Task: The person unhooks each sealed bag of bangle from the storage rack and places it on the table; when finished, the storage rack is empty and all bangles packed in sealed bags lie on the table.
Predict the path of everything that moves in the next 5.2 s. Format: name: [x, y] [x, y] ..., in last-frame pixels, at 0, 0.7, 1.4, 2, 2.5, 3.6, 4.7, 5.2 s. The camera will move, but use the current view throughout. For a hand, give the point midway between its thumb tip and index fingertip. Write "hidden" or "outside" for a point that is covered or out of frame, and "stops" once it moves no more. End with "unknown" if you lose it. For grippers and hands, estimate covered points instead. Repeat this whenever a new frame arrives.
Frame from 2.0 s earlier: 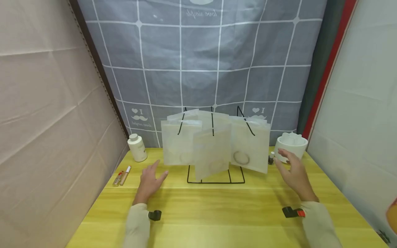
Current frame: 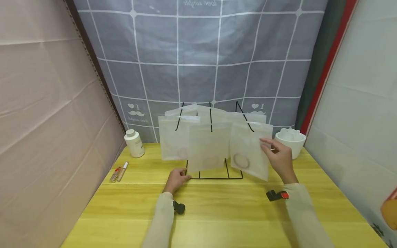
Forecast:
sealed bag with dark brown bangle: [250, 151] [252, 165] [285, 203] [311, 217] [332, 228] [332, 240] stops
sealed bag with pale bangle: [248, 118] [248, 118] [248, 118] [248, 118] [248, 118] [248, 118] [245, 141] [246, 145]
right hand: [263, 143] [271, 154] [314, 183] unknown

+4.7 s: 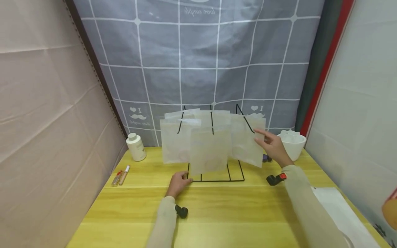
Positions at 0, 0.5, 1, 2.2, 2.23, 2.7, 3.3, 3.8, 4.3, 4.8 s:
sealed bag with pale bangle: [247, 140] [247, 144] [248, 152] [261, 171] [263, 173] [283, 199] [290, 211] [289, 212] [288, 210] [286, 207]
right hand: [256, 134] [258, 137] [262, 145] [278, 165] [279, 167] [301, 193] [296, 196] [294, 201] [291, 202] [294, 195]

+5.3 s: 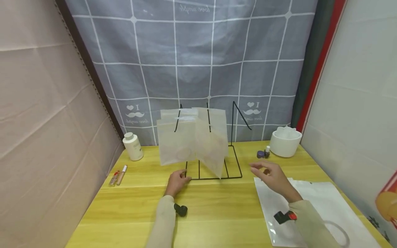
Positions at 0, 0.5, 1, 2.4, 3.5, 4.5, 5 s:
sealed bag with pink bangle: [212, 148] [212, 148] [210, 148] [224, 174] [243, 209] [238, 213] [238, 213]
right hand: [251, 168] [219, 156] [218, 148] [237, 174] [252, 195] [251, 195] [239, 170]

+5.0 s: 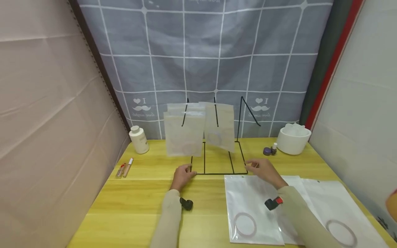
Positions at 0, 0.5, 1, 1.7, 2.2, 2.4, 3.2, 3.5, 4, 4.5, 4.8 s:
sealed bag with gray-blue bangle: [219, 127] [219, 127] [219, 127] [217, 128] [219, 138] [220, 142] [229, 167] [226, 204] [216, 208] [210, 208] [210, 208]
right hand: [246, 166] [232, 139] [225, 125] [226, 125] [229, 134] [231, 138] [244, 163] [234, 183] [225, 191] [222, 193] [239, 172]

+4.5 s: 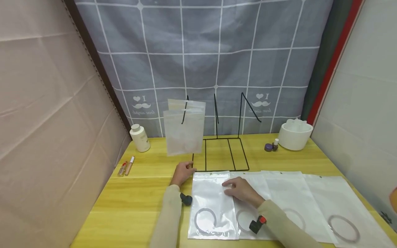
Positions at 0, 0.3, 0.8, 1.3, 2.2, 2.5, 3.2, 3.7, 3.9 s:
sealed bag with light pink bangle: [184, 132] [184, 132] [184, 132] [184, 132] [186, 135] [187, 139] [183, 148] [180, 154] [179, 157]
left hand: [194, 167] [194, 167] [195, 167] [187, 161] [174, 128] [174, 130] [171, 139] [168, 145] [166, 149]
right hand: [224, 190] [241, 170] [247, 166] stops

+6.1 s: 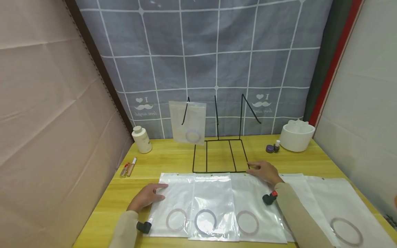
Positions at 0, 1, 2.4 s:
sealed bag with lavender bangle: [187, 123] [187, 123] [186, 138]
left hand: [165, 194] [174, 125] [172, 128]

